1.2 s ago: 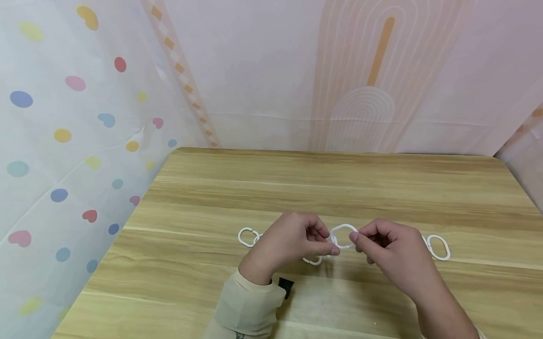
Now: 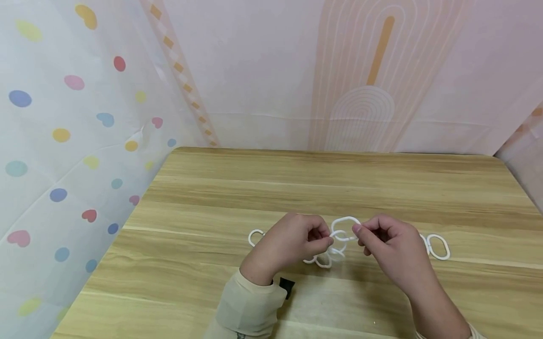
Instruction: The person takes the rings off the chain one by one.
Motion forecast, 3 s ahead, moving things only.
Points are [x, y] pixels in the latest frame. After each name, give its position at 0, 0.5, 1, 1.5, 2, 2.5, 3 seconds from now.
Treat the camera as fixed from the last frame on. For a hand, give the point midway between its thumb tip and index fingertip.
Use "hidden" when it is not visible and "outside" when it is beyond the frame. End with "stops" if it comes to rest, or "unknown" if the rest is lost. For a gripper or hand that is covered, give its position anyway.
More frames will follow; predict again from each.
white plastic ring: hidden [345, 228] [343, 227] [341, 229] [337, 231] [335, 233] [336, 227]

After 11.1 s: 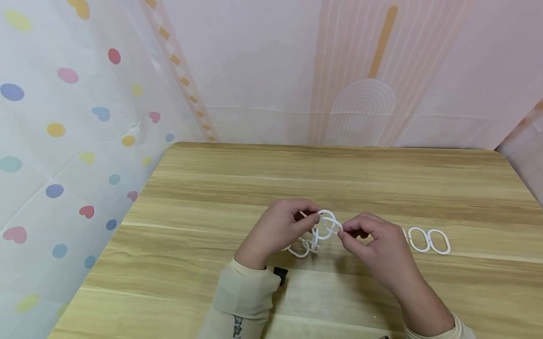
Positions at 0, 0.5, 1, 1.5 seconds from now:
white plastic ring: [324, 224] [316, 220] [315, 220] [309, 219]
left hand: [308, 217] [302, 212] [300, 213] [296, 212]

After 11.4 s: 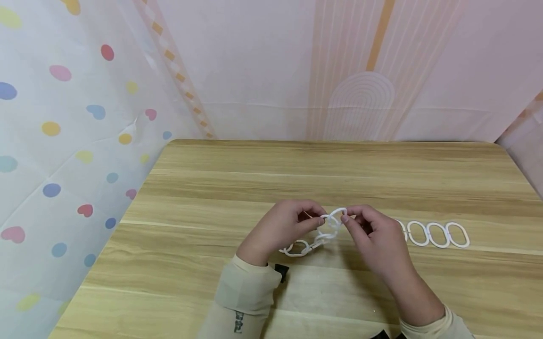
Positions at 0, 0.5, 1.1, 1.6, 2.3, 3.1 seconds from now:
white plastic ring: [337, 218] [333, 216] [330, 219] [330, 219] [329, 218] [326, 221]
left hand: [312, 220] [306, 212] [301, 208] [299, 208] [299, 212] [300, 215]

